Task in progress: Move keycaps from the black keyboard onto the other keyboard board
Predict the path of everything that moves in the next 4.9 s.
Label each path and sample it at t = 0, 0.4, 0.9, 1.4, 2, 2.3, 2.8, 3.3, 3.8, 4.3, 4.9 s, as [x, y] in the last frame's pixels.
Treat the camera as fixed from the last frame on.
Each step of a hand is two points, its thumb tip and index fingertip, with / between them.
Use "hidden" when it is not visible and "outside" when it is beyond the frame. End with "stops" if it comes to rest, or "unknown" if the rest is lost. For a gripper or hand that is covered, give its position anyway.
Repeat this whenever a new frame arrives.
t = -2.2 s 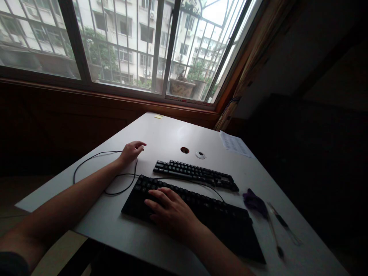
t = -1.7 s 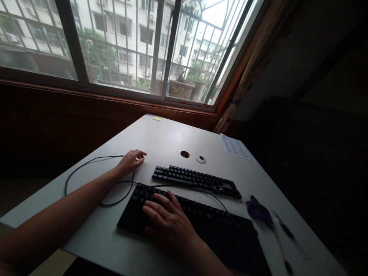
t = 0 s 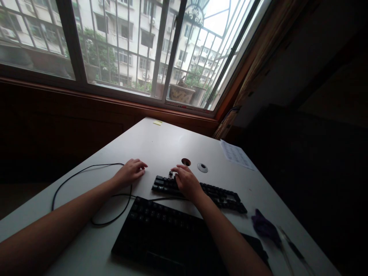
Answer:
small black keycap: [171, 174] [171, 174] [166, 181] [153, 226] [153, 226] [152, 225] hidden hidden hidden hidden hidden
right hand: [178, 175]/[171, 171] [172, 173]/[169, 171] [168, 180]/[166, 177] [154, 227]/[152, 230] [156, 224]/[152, 226] [155, 223]/[151, 228] [157, 224]/[153, 223] [157, 225]/[154, 229] stops

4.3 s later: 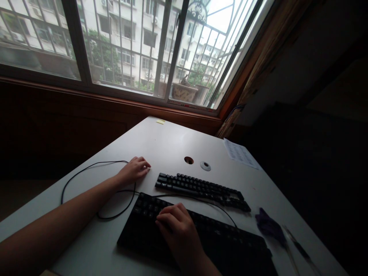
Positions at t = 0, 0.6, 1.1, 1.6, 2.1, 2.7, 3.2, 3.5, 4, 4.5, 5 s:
right hand: [161, 219]/[158, 222] [161, 219]/[158, 222] [161, 219]/[157, 222] [161, 220]/[159, 221] [161, 219]/[155, 219] [162, 220]/[157, 218] [161, 221]/[157, 219] [163, 220]/[157, 218] [162, 221]/[157, 220] [166, 218]/[162, 216] [160, 219]/[155, 220]

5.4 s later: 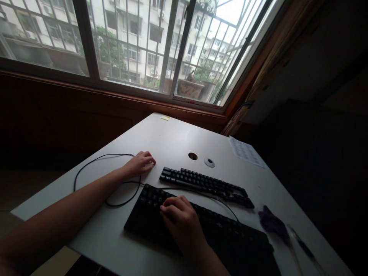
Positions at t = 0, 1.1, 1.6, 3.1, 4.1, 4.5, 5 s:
right hand: [165, 208]/[161, 215] [164, 208]/[161, 213] [164, 210]/[161, 215] [192, 184]/[186, 178] [189, 169]/[182, 163] [183, 166]/[180, 163] [178, 172]/[177, 168]

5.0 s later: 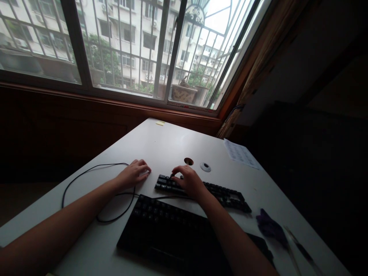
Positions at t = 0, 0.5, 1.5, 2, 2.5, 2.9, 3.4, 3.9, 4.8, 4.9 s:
small black keycap: [171, 176] [164, 223] [164, 222] hidden hidden hidden hidden hidden hidden hidden
right hand: [173, 179]/[172, 175] [167, 227]/[165, 225] [165, 223]/[163, 228] [166, 223]/[164, 229] [165, 224]/[163, 228] [165, 225]/[161, 224] [166, 224]/[162, 224] [166, 224]/[162, 223] [164, 223]/[163, 232] [165, 222]/[164, 233]

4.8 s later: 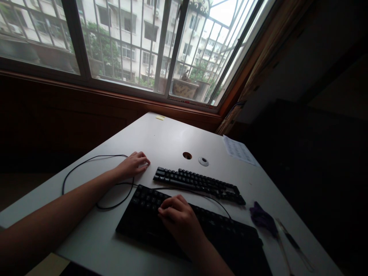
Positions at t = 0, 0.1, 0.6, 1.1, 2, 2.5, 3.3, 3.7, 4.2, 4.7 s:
right hand: [161, 211]/[160, 219] [162, 210]/[161, 220] [168, 209]/[165, 204] [165, 210]/[160, 208] [163, 211]/[159, 211] [164, 210]/[162, 213] [164, 210]/[161, 214] [163, 211]/[161, 214] [164, 211]/[162, 217] [164, 210]/[164, 219]

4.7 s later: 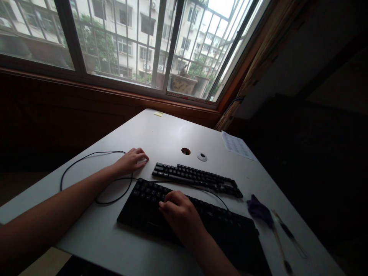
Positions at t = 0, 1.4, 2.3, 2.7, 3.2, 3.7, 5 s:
right hand: [163, 204]/[163, 212] [163, 205]/[160, 203] [162, 203]/[161, 209] [162, 204]/[161, 208] [163, 202]/[162, 209] [163, 203]/[161, 202] [162, 204]/[157, 208]

